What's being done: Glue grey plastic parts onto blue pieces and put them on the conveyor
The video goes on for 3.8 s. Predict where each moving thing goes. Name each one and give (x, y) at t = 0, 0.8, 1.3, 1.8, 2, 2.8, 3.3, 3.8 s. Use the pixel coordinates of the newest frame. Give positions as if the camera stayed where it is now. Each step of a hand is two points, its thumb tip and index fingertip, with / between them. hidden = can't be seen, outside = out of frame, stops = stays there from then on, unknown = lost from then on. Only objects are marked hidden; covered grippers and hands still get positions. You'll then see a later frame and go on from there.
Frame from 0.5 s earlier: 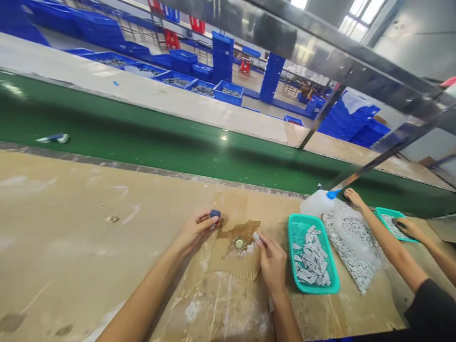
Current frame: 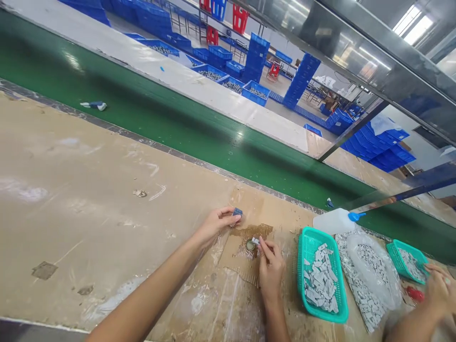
blue plastic piece with grey tip: (237, 214) (236, 217) (233, 217) (236, 218) (237, 219) (253, 246) (255, 252) (250, 247)
left hand: (242, 219)/(239, 216) (241, 219)/(239, 217) (240, 218)/(237, 219) (242, 222)/(240, 221) (243, 223)/(241, 221) (257, 258)/(254, 247) (259, 264)/(256, 253) (254, 256)/(253, 249)
right hand: (262, 251)/(258, 239) (257, 252)/(254, 245) (254, 252)/(251, 247) (257, 253)/(255, 247) (259, 253)/(256, 246) (268, 253)/(265, 248) (267, 258)/(261, 251) (264, 257)/(254, 245)

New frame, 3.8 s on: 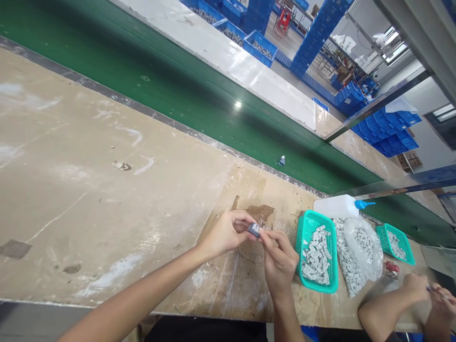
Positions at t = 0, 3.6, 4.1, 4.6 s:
small grey plastic part: (256, 228) hidden (112, 67) (112, 67)
blue plastic piece with grey tip: (254, 231) hidden (101, 65) (101, 65)
small grey plastic part: hidden hidden (311, 250) (264, 223)
blue plastic piece with grey tip: (282, 161) (265, 192) (269, 209) (257, 209)
left hand: (258, 240)/(256, 231) (244, 192)/(253, 190) (258, 213)/(253, 203) (259, 213)/(254, 207)
right hand: (268, 241)/(259, 231) (301, 245)/(297, 235) (308, 251)/(305, 244) (265, 229)/(263, 222)

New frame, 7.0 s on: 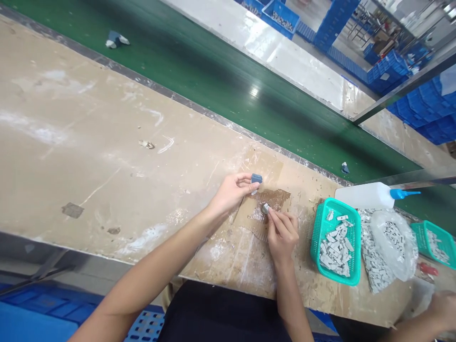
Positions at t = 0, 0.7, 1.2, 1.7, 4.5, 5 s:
small grey plastic part: (266, 207) (268, 214) (261, 211) (253, 206) (227, 107) (227, 107)
blue plastic piece with grey tip: (256, 181) (264, 217) (259, 215) (248, 197) (222, 105) (222, 105)
blue plastic piece with grey tip: (345, 167) (345, 167) (345, 167) (345, 167) (318, 137) (273, 181)
left hand: (264, 185)/(260, 182) (281, 227)/(281, 219) (279, 224)/(279, 218) (267, 199)/(269, 192) (295, 146)/(293, 139) (257, 182)/(259, 176)
right hand: (273, 217)/(268, 209) (289, 225)/(287, 217) (290, 227)/(284, 214) (312, 222)/(303, 212) unknown

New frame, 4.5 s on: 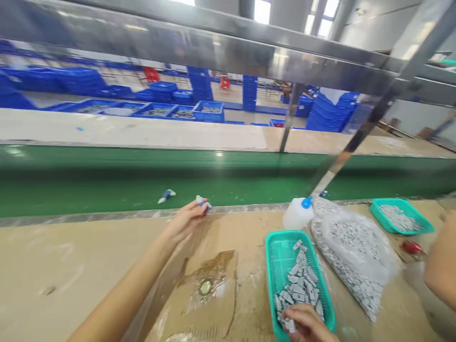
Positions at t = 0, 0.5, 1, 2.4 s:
small grey plastic part: hidden (215, 286) (202, 290) (196, 303)
blue plastic piece with grey tip: (203, 202) (133, 287) (79, 304) (144, 323)
left hand: (209, 209)/(206, 203) (172, 272)/(172, 263) (148, 281)/(160, 269) (192, 325)/(195, 305)

